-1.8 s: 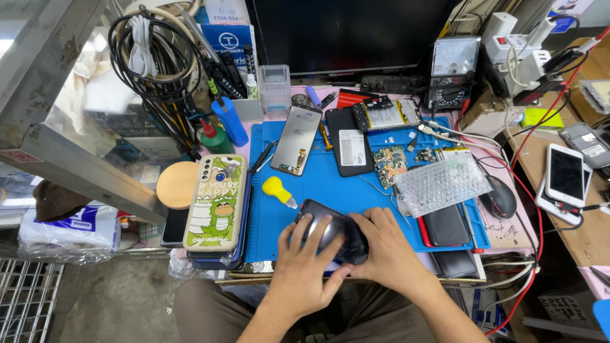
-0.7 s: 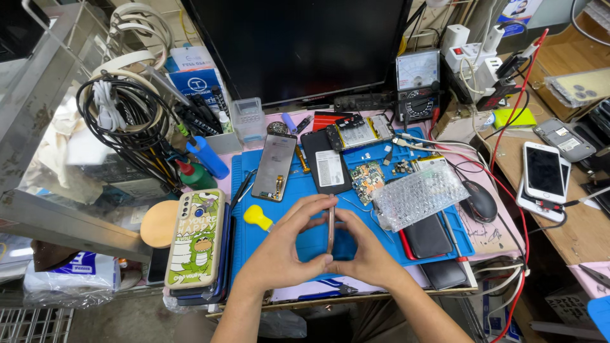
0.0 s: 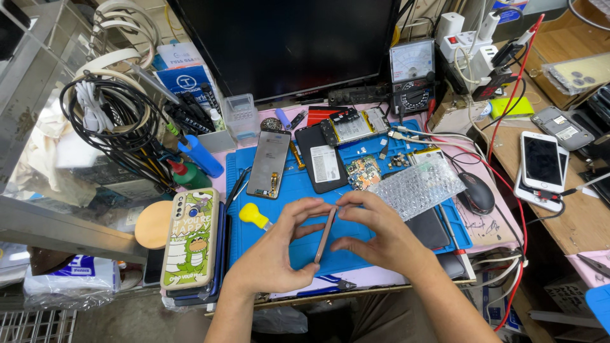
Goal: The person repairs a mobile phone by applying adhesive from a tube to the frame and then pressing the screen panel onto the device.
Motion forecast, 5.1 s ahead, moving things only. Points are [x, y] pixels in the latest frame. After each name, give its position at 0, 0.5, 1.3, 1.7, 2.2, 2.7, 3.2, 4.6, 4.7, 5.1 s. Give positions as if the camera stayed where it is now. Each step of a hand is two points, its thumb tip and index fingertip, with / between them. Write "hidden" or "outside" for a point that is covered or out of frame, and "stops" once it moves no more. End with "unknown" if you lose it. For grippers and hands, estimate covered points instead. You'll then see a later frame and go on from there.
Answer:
rose-gold smartphone body: [326, 234] [328, 237] [320, 244] [315, 239] [318, 237] [325, 239] [317, 237] [305, 235] stops
left hand: [316, 269]/[319, 201] [315, 273]/[323, 206] [314, 277]/[316, 211] [312, 270]/[311, 207] [310, 268]/[322, 217] [313, 269]/[330, 220] [314, 263]/[323, 212] [307, 244]/[301, 191] stops
right hand: [334, 250]/[340, 213] [336, 253]/[348, 224] [326, 275]/[332, 220] [320, 277]/[325, 211] [333, 247]/[328, 240] [335, 247]/[331, 237] [331, 249]/[325, 222] [315, 266]/[307, 205] [314, 267]/[305, 204] [319, 256]/[311, 199]

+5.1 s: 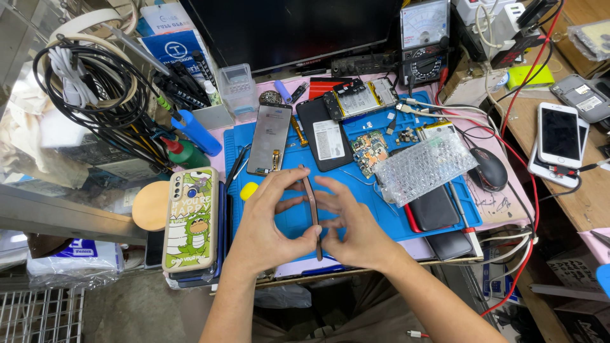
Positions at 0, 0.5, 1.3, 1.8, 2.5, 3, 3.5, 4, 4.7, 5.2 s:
rose-gold smartphone body: [314, 215] [321, 215] [321, 216] [315, 217] [316, 214] [323, 247] [335, 248] [338, 258] [361, 277] [337, 252]
phone screen panel with grey metal back: hidden hidden hidden hidden hidden [324, 248] [333, 248] [336, 258] [361, 281] [337, 252]
left hand: [316, 230]/[309, 172] [318, 244]/[319, 183] [319, 244]/[318, 184] [314, 248]/[315, 186] [312, 243]/[314, 191] [295, 256]/[316, 194] [320, 236]/[313, 194] [334, 257]/[314, 209] [353, 288]/[339, 266] [298, 234]/[297, 175]
right hand: [325, 236]/[316, 177] [332, 226]/[327, 182] [329, 231]/[322, 200] [327, 233]/[320, 206] [324, 219]/[314, 203] [362, 222]/[302, 243] [365, 242]/[322, 221] [371, 264]/[326, 236] [397, 293]/[362, 271] [361, 226]/[314, 238]

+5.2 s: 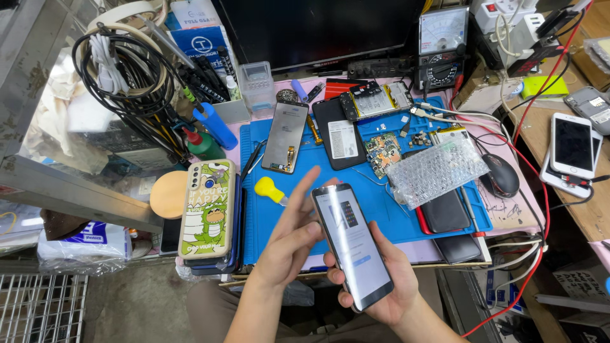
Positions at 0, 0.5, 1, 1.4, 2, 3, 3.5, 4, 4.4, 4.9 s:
rose-gold smartphone body: [352, 247] [333, 240] [334, 244] [331, 241] [329, 237] [333, 221] [331, 215] [328, 207] [331, 221] [331, 216]
phone screen panel with grey metal back: [352, 247] hidden hidden hidden hidden hidden hidden [333, 207] [338, 221] [350, 217]
left hand: [318, 224]/[316, 169] [332, 229]/[317, 169] [341, 239]/[322, 170] [338, 235]/[316, 167] [336, 227]/[309, 164] [344, 246]/[331, 173] [330, 235]/[331, 173] [335, 232]/[329, 170] [335, 250]/[340, 189] [341, 246]/[334, 184]
right hand: [375, 224]/[329, 233] [354, 266]/[343, 218] [358, 281]/[334, 219] [362, 288]/[332, 216] [365, 291]/[331, 223] [345, 248]/[338, 175] [343, 223]/[327, 193] [346, 230]/[337, 194] [339, 253]/[335, 177] [349, 247]/[346, 189]

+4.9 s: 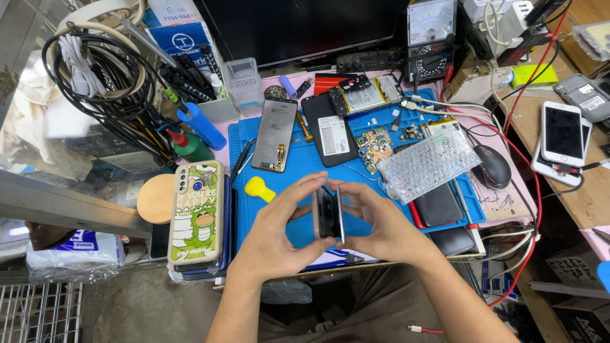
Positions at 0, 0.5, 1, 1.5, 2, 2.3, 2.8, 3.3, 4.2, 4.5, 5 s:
rose-gold smartphone body: [320, 214] [316, 221] [316, 226] [308, 222] [311, 220] [312, 222] [309, 222] [307, 221] [329, 220] stops
phone screen panel with grey metal back: [340, 214] [386, 203] [390, 202] [394, 203] [396, 201] [398, 204] [397, 211] stops
bubble wrap pouch: [428, 164] [428, 164] [428, 164] [428, 164] [428, 164] [442, 153] [452, 142] [458, 142] [464, 138] stops
small circuit board: [375, 148] [375, 148] [375, 148] [375, 148] [375, 148] [375, 148] [375, 148] [375, 148] [384, 140] [389, 135] [384, 134]
left hand: [331, 245]/[322, 181] [309, 249]/[277, 190] [303, 257]/[275, 201] [374, 241]/[360, 184] [376, 240]/[363, 190] [376, 238]/[366, 192] [375, 239]/[369, 199] [379, 244]/[371, 193] [377, 164]/[388, 141] [388, 158]/[395, 145] [399, 166]/[385, 153]
right hand: [340, 245]/[335, 186] [378, 240]/[375, 179] [382, 240]/[380, 179] [384, 239]/[387, 183] [442, 203]/[443, 178] [431, 202]/[428, 179] [447, 192]/[445, 175] [446, 186]/[440, 171] [421, 244]/[395, 183] [422, 244]/[395, 186] [420, 239]/[403, 172]

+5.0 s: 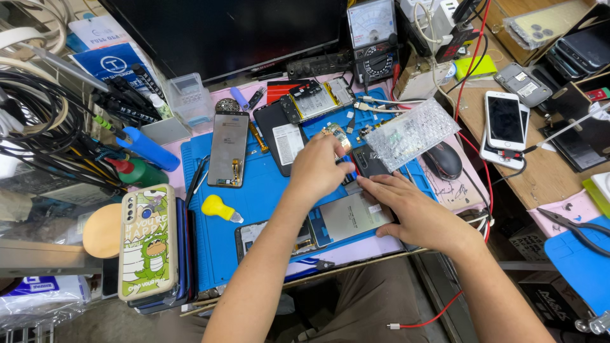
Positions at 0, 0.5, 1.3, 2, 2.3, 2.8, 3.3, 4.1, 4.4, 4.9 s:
rose-gold smartphone body: [281, 239] [281, 239] [281, 239] [258, 244] [255, 243] [253, 244] [252, 244] [253, 244] [252, 244] [248, 244]
blue-handled metal pry tool: [348, 171] [322, 224] [367, 266] [356, 246] [352, 243] [349, 245] [350, 257] [353, 253] [348, 245] [342, 235]
left hand: [353, 169]/[338, 158] [317, 237]/[311, 227] [355, 241]/[356, 240] [328, 253]/[316, 203] stops
right hand: [379, 240]/[354, 176] [390, 238]/[387, 198] [382, 261]/[361, 262] [346, 242]/[346, 246] [343, 240]/[344, 248] [341, 245]/[343, 248] [348, 248]/[343, 250] [347, 255]/[351, 237] [367, 242]/[351, 230] [358, 255]/[337, 238]

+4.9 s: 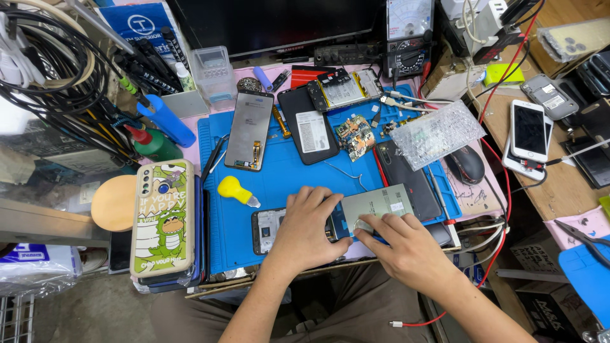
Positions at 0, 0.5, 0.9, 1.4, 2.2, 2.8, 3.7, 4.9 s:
blue-handled metal pry tool: [367, 229] [364, 223] [363, 226] [366, 225] [365, 228] [365, 230] [355, 225] [354, 221]
right hand: [379, 251]/[361, 232] [379, 244]/[359, 224] [378, 246]/[358, 227] [376, 246]/[362, 227] [379, 250]/[357, 228] [374, 249]/[359, 234] [361, 238]/[345, 228] [360, 244]/[345, 235]

